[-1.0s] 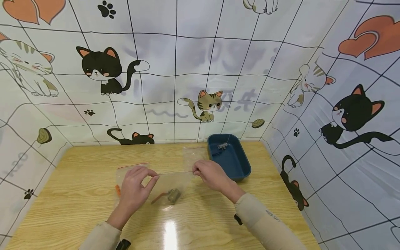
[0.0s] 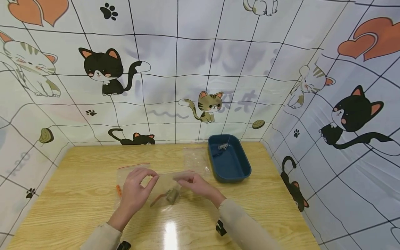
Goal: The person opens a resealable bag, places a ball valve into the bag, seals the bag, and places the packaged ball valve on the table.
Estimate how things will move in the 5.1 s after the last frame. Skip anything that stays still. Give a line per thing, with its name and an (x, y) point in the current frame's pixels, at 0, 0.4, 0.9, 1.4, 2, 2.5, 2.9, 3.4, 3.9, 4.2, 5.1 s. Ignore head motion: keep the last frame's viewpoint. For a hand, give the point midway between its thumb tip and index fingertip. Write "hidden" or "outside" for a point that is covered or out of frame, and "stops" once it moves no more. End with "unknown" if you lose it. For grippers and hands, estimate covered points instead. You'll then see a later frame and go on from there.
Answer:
clear zip bag containing a red-handled ball valve: (171, 190) (164, 189) (156, 191) (155, 185) (157, 182) (160, 183) stops
small clear zip bag: (197, 162) (197, 162) (197, 162) (197, 162) (197, 162) (197, 162) (197, 162) (197, 162) (195, 162) (193, 164) (192, 180)
left hand: (159, 178) (151, 177) (137, 173) (134, 174) (138, 174) (138, 174) (144, 174) (152, 174) (155, 175) stops
right hand: (179, 181) (174, 182) (170, 185) (169, 178) (173, 177) (174, 177) (178, 171) (189, 165) (192, 169) (191, 170) (195, 164)

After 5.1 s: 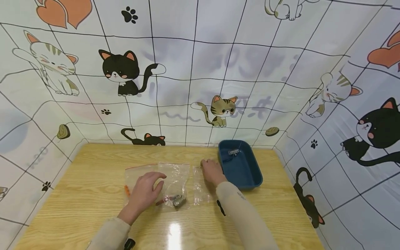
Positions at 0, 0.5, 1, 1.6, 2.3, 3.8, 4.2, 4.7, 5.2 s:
small clear zip bag: (202, 185) (202, 191) (203, 178) (188, 173) (185, 185) (188, 190) stops
left hand: (167, 180) (167, 181) (167, 181) (166, 174) (176, 168) (187, 171) (187, 174) stops
right hand: (205, 168) (203, 172) (203, 161) (188, 160) (181, 172) (187, 173) stops

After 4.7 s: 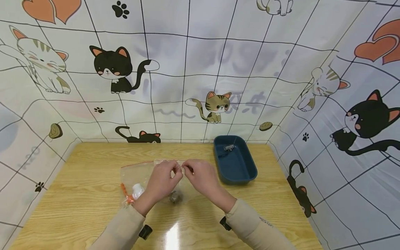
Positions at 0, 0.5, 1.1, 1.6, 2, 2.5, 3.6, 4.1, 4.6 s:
small clear zip bag: (183, 183) (183, 182) (185, 182) (186, 182) (187, 181) (191, 182) (191, 182) (193, 182) (198, 182)
left hand: (181, 173) (182, 172) (184, 166) (184, 165) (184, 164) (185, 163) (190, 164) (194, 159) (198, 171)
right hand: (186, 167) (185, 168) (186, 167) (188, 165) (193, 164) (200, 164) (197, 169) (199, 166) (205, 169)

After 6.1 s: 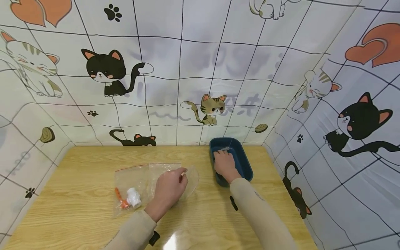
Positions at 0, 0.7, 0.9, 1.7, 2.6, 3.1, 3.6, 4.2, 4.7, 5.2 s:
metal ball valve with a dark blue handle: (224, 150) (222, 150) (222, 151) (224, 151) (220, 161) (221, 164) (219, 156) (196, 163) (186, 170) (187, 176)
right hand: (217, 157) (221, 164) (224, 165) (224, 156) (224, 162) (224, 166) (220, 157) (198, 162) (190, 170) (190, 179)

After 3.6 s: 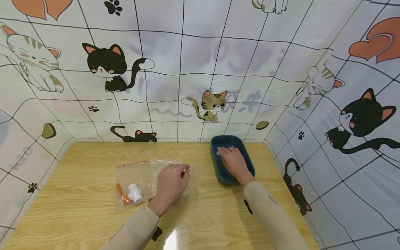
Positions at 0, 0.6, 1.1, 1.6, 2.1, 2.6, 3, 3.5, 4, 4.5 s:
metal ball valve with a dark blue handle: (219, 152) (197, 158) (187, 166) (188, 171) (190, 172) hidden hidden hidden (188, 188) (187, 189)
right hand: (221, 153) (199, 158) (191, 166) (191, 175) (191, 174) (191, 178) (189, 183) (194, 188) (197, 186) (190, 187)

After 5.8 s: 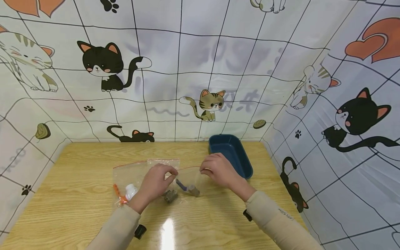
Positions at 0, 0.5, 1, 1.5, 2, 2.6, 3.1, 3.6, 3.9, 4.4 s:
left hand: (179, 176) (185, 178) (183, 178) (184, 178) stops
right hand: (203, 172) (192, 173) (189, 177) (186, 177) (189, 177) stops

